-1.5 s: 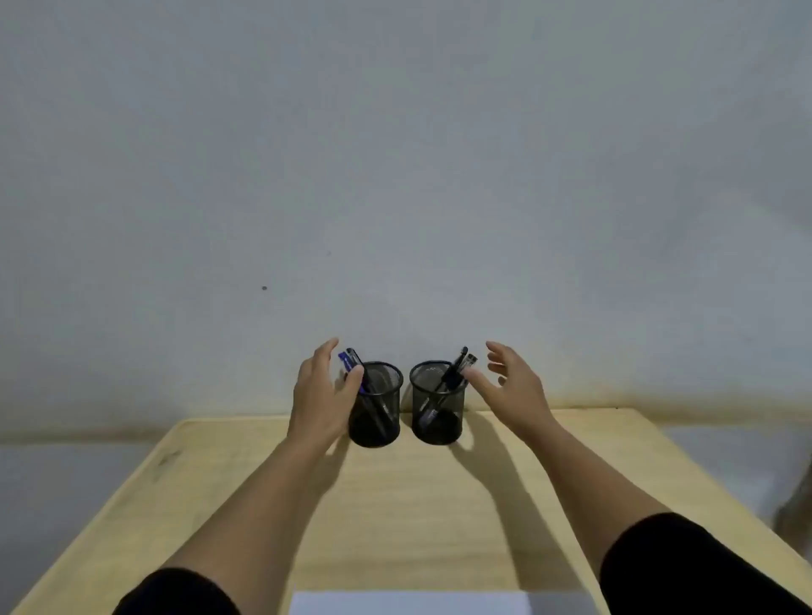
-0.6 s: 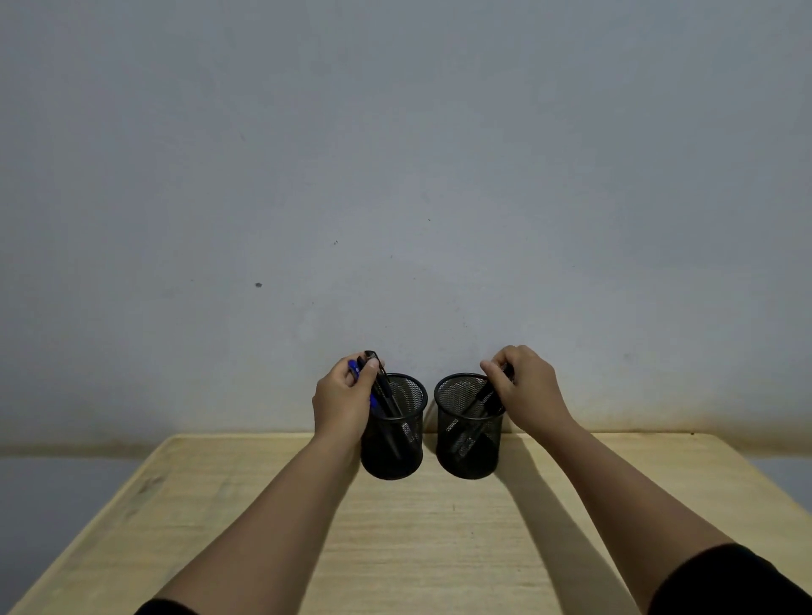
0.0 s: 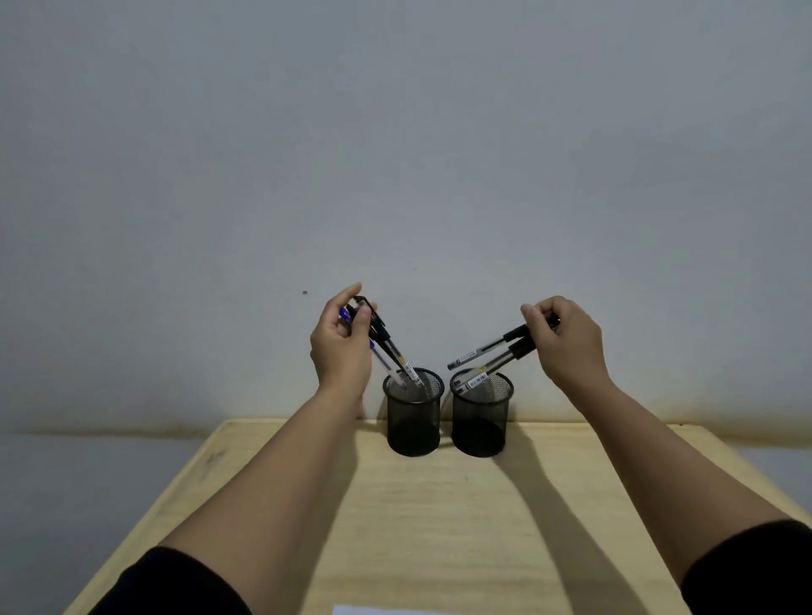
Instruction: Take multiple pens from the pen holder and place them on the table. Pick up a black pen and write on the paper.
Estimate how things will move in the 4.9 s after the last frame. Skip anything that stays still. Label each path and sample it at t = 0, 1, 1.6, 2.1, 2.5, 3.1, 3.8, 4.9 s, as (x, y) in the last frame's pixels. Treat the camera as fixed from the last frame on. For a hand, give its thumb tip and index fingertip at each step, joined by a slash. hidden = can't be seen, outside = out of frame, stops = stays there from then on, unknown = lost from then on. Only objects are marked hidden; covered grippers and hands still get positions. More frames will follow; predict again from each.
clear gel pen with black grip: (510, 354) (507, 538) (534, 560) (558, 548) (562, 457) (393, 495) (392, 522) (450, 562)
blue pen: (372, 346) (407, 517) (384, 526) stops
solid black ballpoint pen: (383, 339) (402, 507) (383, 506) stops
transparent pen with black grip: (391, 342) (430, 504) (410, 513) stops
clear gel pen with black grip: (499, 342) (474, 494) stops
clear gel pen with black grip: (505, 356) (495, 526) (511, 513) stops
left hand: (363, 307)/(363, 285) (372, 484)/(370, 481) (486, 537)/(484, 532) (527, 560)/(529, 546) (528, 508)/(526, 492) (326, 461)/(333, 462) (316, 471)/(329, 479) (288, 531)/(301, 520)
right hand: (525, 304)/(528, 320) (514, 470)/(519, 486) (566, 503)/(543, 491) (577, 541)/(570, 528) (572, 449)/(567, 439) (420, 512)/(412, 488) (358, 519)/(343, 522) (421, 545)/(394, 536)

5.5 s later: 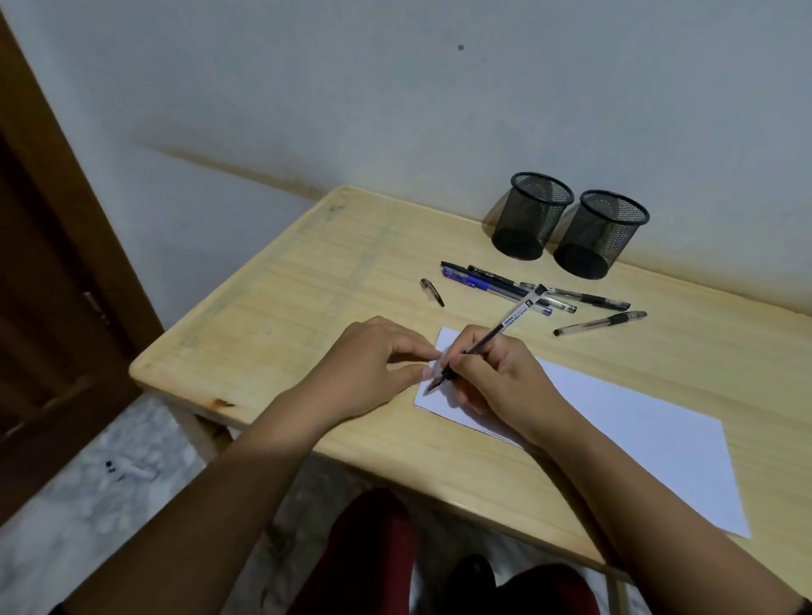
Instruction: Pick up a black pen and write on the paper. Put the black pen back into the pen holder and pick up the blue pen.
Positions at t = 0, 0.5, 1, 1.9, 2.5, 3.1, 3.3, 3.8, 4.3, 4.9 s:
clear gel pen with black grip: (487, 339) (479, 349) (482, 350) (489, 345) (489, 343) (554, 298) (561, 280) (578, 251) (570, 273) (574, 243)
clear pen cap with black clip: (431, 292) (431, 292) (431, 292) (431, 292) (431, 292) (431, 293) (446, 272) (474, 253) (481, 261) hidden
left hand: (432, 369)/(443, 351) (431, 369)/(440, 351) (432, 369)/(439, 351) (435, 371)/(441, 349) (432, 369)/(439, 350) (420, 291)/(434, 282) (431, 274)/(444, 274) (465, 250)/(482, 250) (464, 256)/(488, 260) (530, 167)/(557, 156)
right hand: (452, 353)/(445, 369) (445, 368)/(435, 381) (447, 366)/(439, 381) (451, 362)/(440, 378) (451, 359)/(441, 374) (517, 289)/(491, 295) (521, 272)/(522, 277) (535, 243)/(536, 250) (526, 260)/(523, 268) (561, 226)/(552, 224)

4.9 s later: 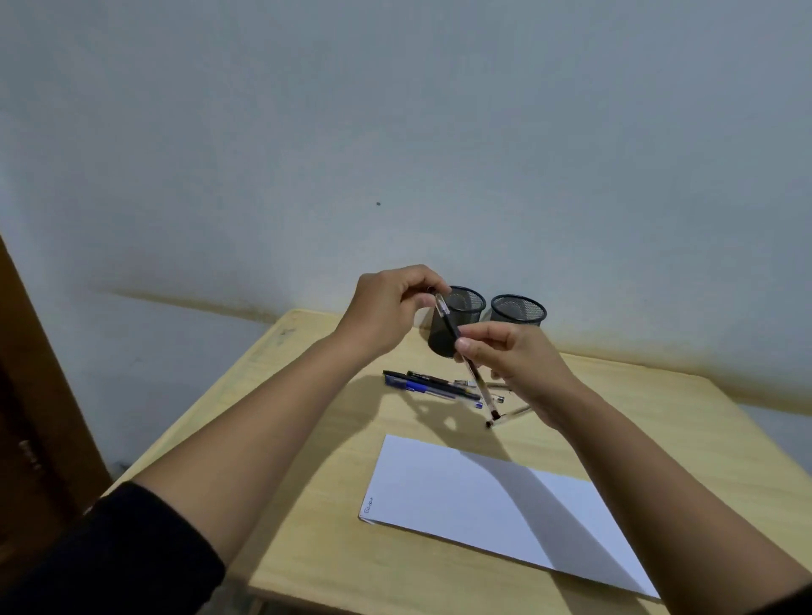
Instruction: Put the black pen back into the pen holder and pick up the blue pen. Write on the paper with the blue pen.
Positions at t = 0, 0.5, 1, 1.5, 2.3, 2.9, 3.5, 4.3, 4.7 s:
clear gel pen with black grip: (467, 356) (472, 248) (439, 291) (438, 305) stops
blue pen: (431, 391) (431, 391) (431, 391) (431, 391) (421, 389) (451, 342) (503, 370) (421, 432) (416, 435)
blue pen cap: hidden hidden hidden hidden hidden hidden (373, 396) (366, 414) (366, 414)
left hand: (430, 299)/(447, 289) (464, 301)/(432, 275) (463, 317)/(433, 289) (450, 316)/(421, 289) (392, 383)/(398, 379) (389, 344)/(401, 345) (362, 395)/(369, 390) (383, 460)/(386, 444) (383, 460)/(385, 444)
right hand: (458, 342)/(453, 340) (466, 240)/(469, 239) (436, 289)/(439, 288) (436, 286)/(437, 282) (422, 380)/(419, 376) (430, 337)/(424, 342) (476, 360)/(464, 363) (389, 448)/(387, 465) (385, 457)/(378, 470)

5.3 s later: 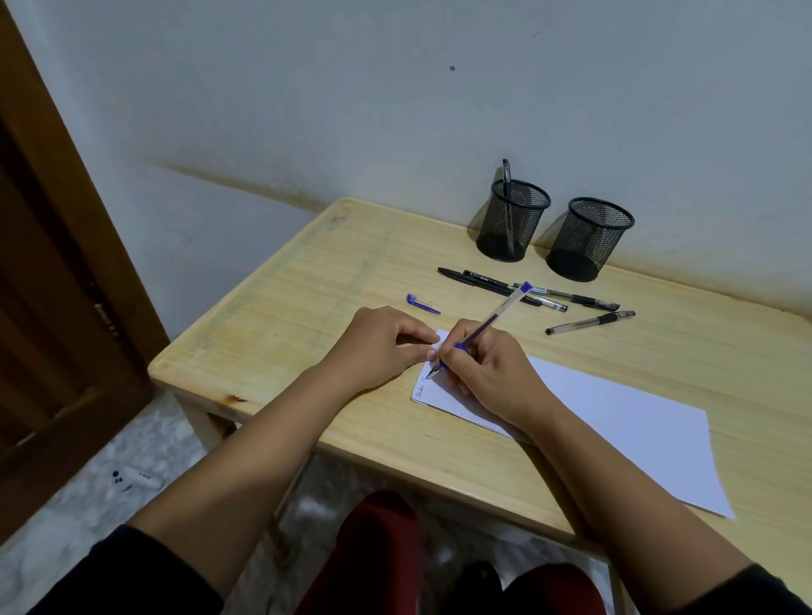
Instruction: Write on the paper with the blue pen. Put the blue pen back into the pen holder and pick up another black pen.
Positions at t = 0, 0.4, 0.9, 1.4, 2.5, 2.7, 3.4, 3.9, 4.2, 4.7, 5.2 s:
blue pen: (480, 330) (480, 329) (485, 327) (486, 324) (535, 257) (536, 253) (522, 235) (560, 132) (528, 163) (504, 200) (504, 200)
blue pen cap: (421, 304) (421, 304) (421, 304) (421, 304) (444, 262) (460, 258) hidden hidden hidden hidden hidden
left hand: (437, 351)/(439, 336) (438, 352)/(438, 335) (439, 352)/(439, 336) (439, 353)/(438, 335) (445, 273)/(450, 261) (462, 265)/(465, 250) (464, 225)/(471, 219) (518, 156)/(510, 135) (515, 196)/(504, 173) (508, 194)/(486, 183) (451, 276)/(453, 268)
right hand: (443, 347)/(436, 359) (442, 345)/(435, 358) (445, 342)/(441, 358) (446, 340)/(440, 355) (508, 252)/(504, 259) (509, 246)/(504, 257) (560, 230)/(546, 238) (554, 139)/(553, 141) (525, 165)/(525, 170) (523, 170)/(524, 173) (487, 278)/(483, 277)

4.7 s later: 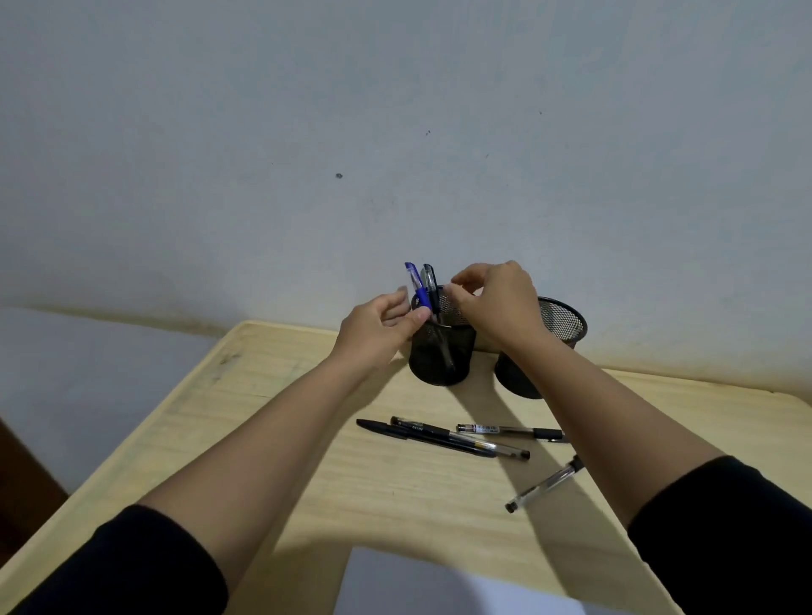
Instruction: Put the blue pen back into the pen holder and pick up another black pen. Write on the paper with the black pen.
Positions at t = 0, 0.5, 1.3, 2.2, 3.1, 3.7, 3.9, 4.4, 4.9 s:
solid black ballpoint pen: (425, 439) (415, 435) (375, 437) (487, 491) (409, 540) (409, 545) (408, 548) (412, 540) (415, 537)
black pen cap: hidden hidden hidden (315, 517) (303, 547) stops
left hand: (431, 314)/(406, 295) (373, 432)/(377, 415) (319, 431)/(325, 426) (306, 520)/(316, 510) outside/(334, 612) stops
right hand: (445, 280)/(449, 279) (420, 434)/(416, 427) (393, 442)/(383, 430) (444, 481)/(421, 487) (360, 573)/(350, 606) (363, 585)/(352, 606) (361, 585)/(350, 607) (368, 578)/(355, 598) (371, 573)/(357, 595)

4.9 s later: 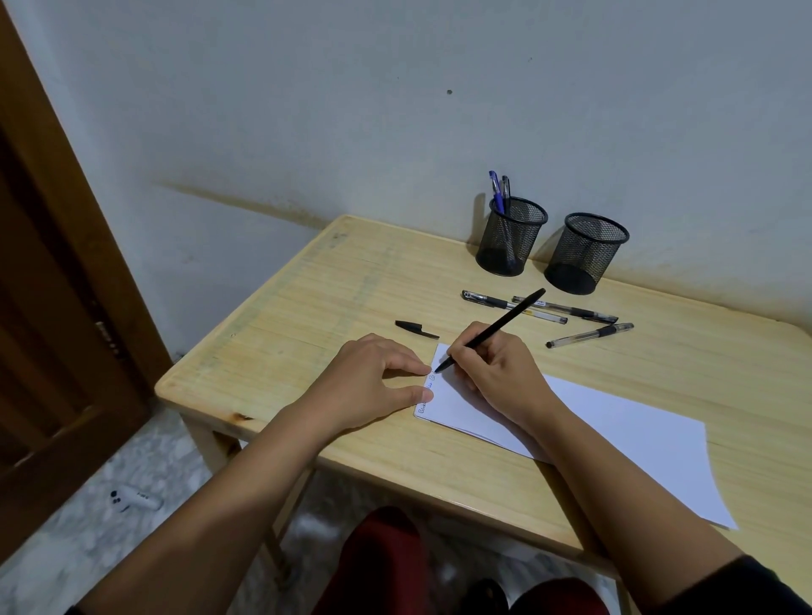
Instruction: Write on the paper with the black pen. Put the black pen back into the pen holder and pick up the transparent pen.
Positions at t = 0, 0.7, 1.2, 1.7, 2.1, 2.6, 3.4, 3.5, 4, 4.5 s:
solid black ballpoint pen: (490, 330) (492, 329) (524, 306) (522, 288) (520, 282) (496, 284) (541, 153) (527, 168) (501, 227) (501, 227)
black pen cap: (415, 328) (415, 328) (415, 328) (432, 298) (456, 290) hidden hidden hidden hidden hidden
left hand: (433, 391)/(433, 364) (433, 391)/(432, 366) (410, 323)/(412, 301) (423, 301)/(430, 297) (451, 293)/(460, 290) (431, 277)/(447, 277) (515, 205)/(498, 182) (510, 212)/(495, 189) (501, 213)/(491, 195) (475, 299)/(477, 291)
right hand: (458, 347)/(448, 357) (459, 344)/(450, 354) (485, 305)/(474, 313) (492, 287)/(491, 290) (489, 281)/(493, 287) (506, 278)/(499, 278) (537, 167)/(539, 166) (525, 179)/(528, 179) (520, 196)/(523, 193) (501, 296)/(499, 290)

